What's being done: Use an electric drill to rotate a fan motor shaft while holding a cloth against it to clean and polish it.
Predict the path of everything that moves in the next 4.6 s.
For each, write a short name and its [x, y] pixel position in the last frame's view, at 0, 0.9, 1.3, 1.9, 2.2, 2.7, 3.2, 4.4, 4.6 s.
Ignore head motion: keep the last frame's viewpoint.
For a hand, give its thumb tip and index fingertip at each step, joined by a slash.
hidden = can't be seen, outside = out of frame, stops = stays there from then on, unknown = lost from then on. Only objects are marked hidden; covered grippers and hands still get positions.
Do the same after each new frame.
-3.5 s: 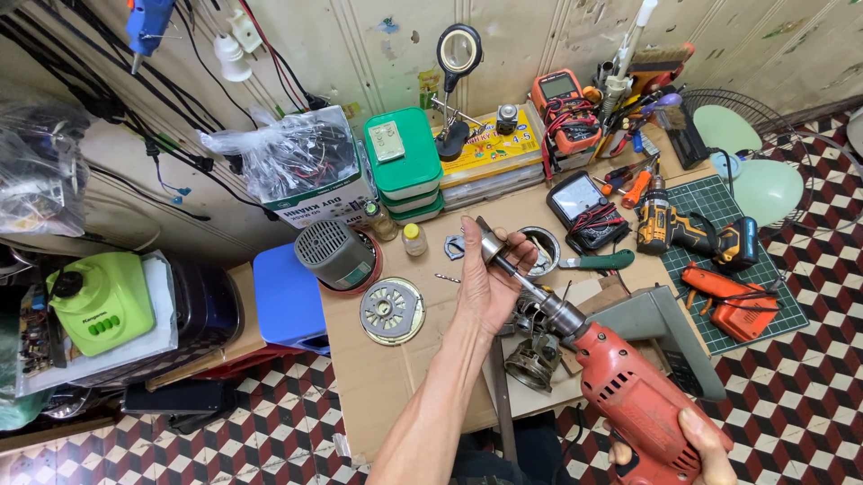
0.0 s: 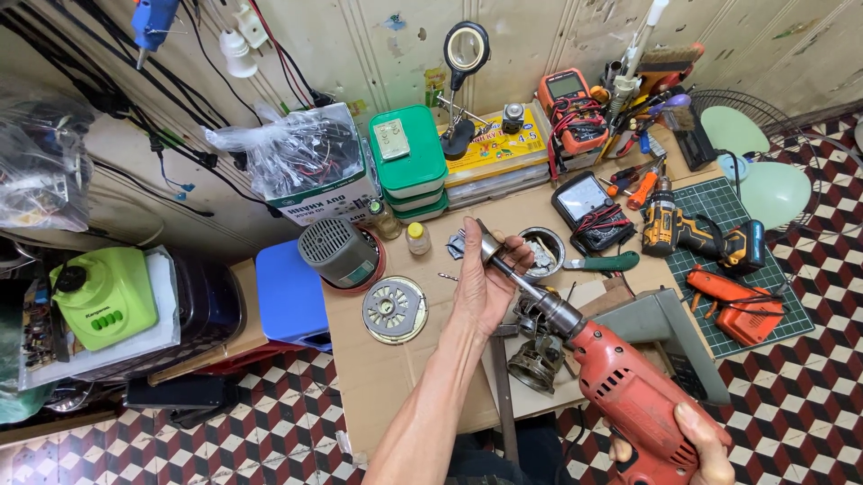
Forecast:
red corded electric drill: [636, 395] [637, 395] [629, 391] [629, 390] [630, 391] [636, 393] [629, 390] [650, 387] [657, 381]
fan motor rotor with shaft: [502, 264] [502, 264] [495, 263] [497, 265] [496, 264] [500, 263] [495, 263] [522, 251] [548, 243]
small gray sandpaper piece: [457, 244] [458, 241] [451, 240] [454, 242] [452, 242] [454, 240] [450, 240] [482, 232] [501, 230]
left hand: [464, 227]/[496, 240] [464, 227]/[495, 241] [459, 227]/[495, 242] [462, 231]/[504, 247] [460, 230]/[493, 246] [461, 226]/[493, 241] [458, 227]/[492, 242] [465, 220]/[524, 220] [476, 213]/[553, 201]
right hand: [688, 408]/[633, 388] [687, 406]/[633, 383] [677, 400]/[634, 381] [675, 400]/[638, 383] [676, 401]/[636, 383] [684, 403]/[633, 384] [678, 400]/[627, 379] [704, 394]/[645, 370] [718, 392]/[644, 372]

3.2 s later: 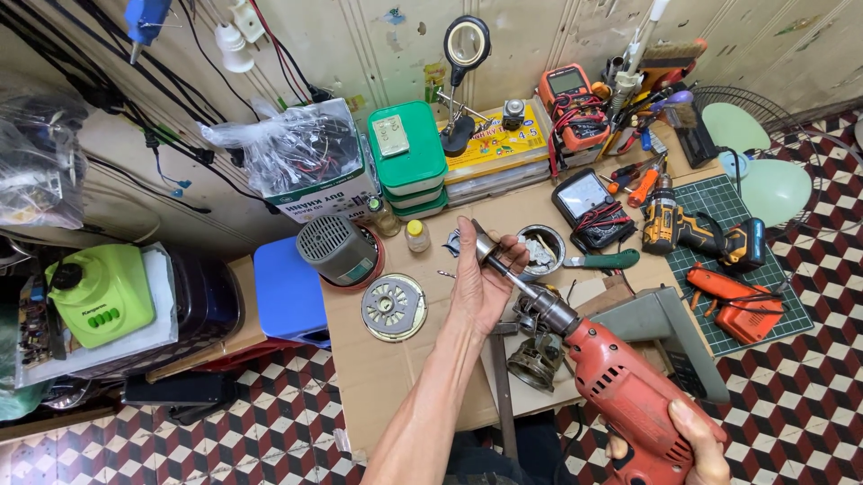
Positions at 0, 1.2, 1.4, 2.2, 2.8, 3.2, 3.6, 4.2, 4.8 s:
red corded electric drill: [631, 391] [652, 388] [659, 381] [661, 379] [675, 389] [685, 398] [668, 385] [634, 372] [654, 371]
fan motor rotor with shaft: [496, 263] [524, 251] [550, 242] [554, 244] [561, 261] [568, 265] [551, 257] [509, 241] [547, 220]
small gray sandpaper piece: [453, 241] [488, 234] [508, 232] [515, 239] [433, 328] [438, 311] stops
left hand: [459, 226]/[493, 241] [467, 220]/[527, 220] [479, 213]/[556, 201] [478, 214]/[549, 200] [441, 322]/[446, 323] [449, 328]/[445, 317] [429, 341]/[432, 337] [472, 234]/[502, 223] [530, 221]/[531, 203]
right hand: [680, 402]/[629, 379] [706, 395]/[646, 370] [720, 393]/[646, 372] [720, 388]/[651, 370] [739, 404]/[669, 377] [746, 411]/[678, 387] [728, 399]/[662, 371] [686, 379]/[630, 353] [715, 385]/[652, 350]

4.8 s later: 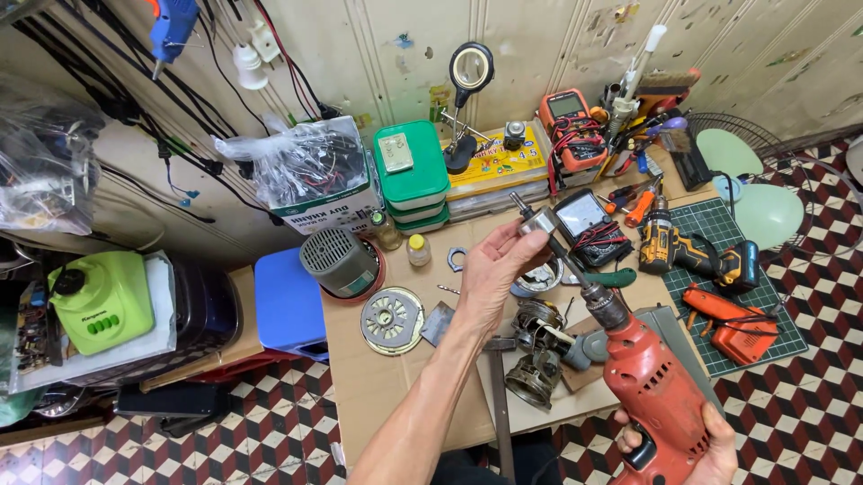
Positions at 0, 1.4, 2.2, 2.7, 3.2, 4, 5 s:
red corded electric drill: [654, 391] [622, 391] [612, 385] [585, 378] [599, 381] [596, 379] outside
fan motor rotor with shaft: [549, 238] [540, 237] [558, 223] [594, 212] [668, 218] [641, 216] [514, 317]
left hand: [534, 239]/[534, 221] [530, 198]/[555, 204] [626, 248]/[630, 255] [656, 233]/[639, 281] [738, 279]/[697, 312] [744, 267]/[706, 217] [527, 268]/[523, 272]
right hand: [714, 405]/[651, 369] [695, 405]/[625, 366] [674, 395]/[607, 362] [629, 384]/[565, 360] [626, 392]/[567, 361] [634, 389]/[571, 355] outside

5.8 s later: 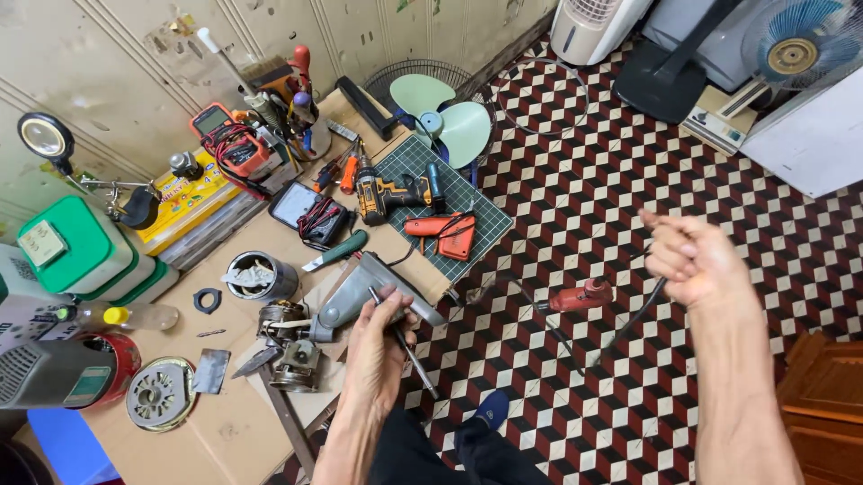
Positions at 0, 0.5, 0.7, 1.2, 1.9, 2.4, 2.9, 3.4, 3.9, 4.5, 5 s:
red corded electric drill: [580, 296] [535, 212] [505, 188] [481, 180] hidden hidden hidden hidden hidden hidden hidden
fan motor rotor with shaft: [401, 339] [417, 243] [410, 201] [416, 161] [406, 156] [388, 221] [324, 393] [205, 469] [110, 430] [95, 379] [132, 384]
stained white cloth: [249, 276] [249, 276] [249, 276] [249, 276] [249, 276] [249, 276] [249, 276] [249, 276] [250, 273] [112, 338] [154, 338]
left hand: [389, 298]/[390, 289] [403, 221]/[405, 220] [396, 179]/[398, 183] [396, 145]/[393, 152] [388, 145]/[372, 157] [392, 236]/[364, 241] [327, 434]/[320, 425] outside [103, 472]/[130, 443] [81, 421]/[105, 401] [74, 443]/[132, 411]
right hand: [670, 214]/[645, 212] [631, 126]/[618, 136] [598, 117]/[589, 132] [552, 95]/[551, 86] [452, 133]/[438, 138] [408, 161]/[401, 170] [321, 315]/[316, 324] [271, 306]/[275, 307] [242, 279]/[250, 271] [116, 349]/[109, 340] [154, 354]/[149, 356]

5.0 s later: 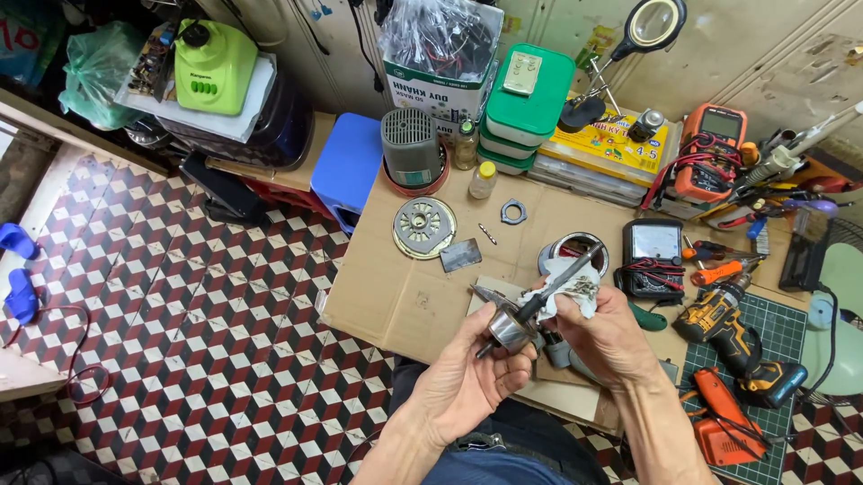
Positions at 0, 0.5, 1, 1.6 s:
fan motor rotor with shaft: [534, 306] [522, 305] [512, 311] [506, 300]
stained white cloth: [568, 284] [565, 286] [549, 294] [573, 274]
left hand: [481, 306]/[518, 327] [508, 339]/[491, 299] [477, 315]/[492, 317] [489, 315]/[485, 297]
right hand: [561, 301]/[547, 288] [548, 303]/[539, 290] [536, 303]/[530, 294] [562, 278]/[556, 275]

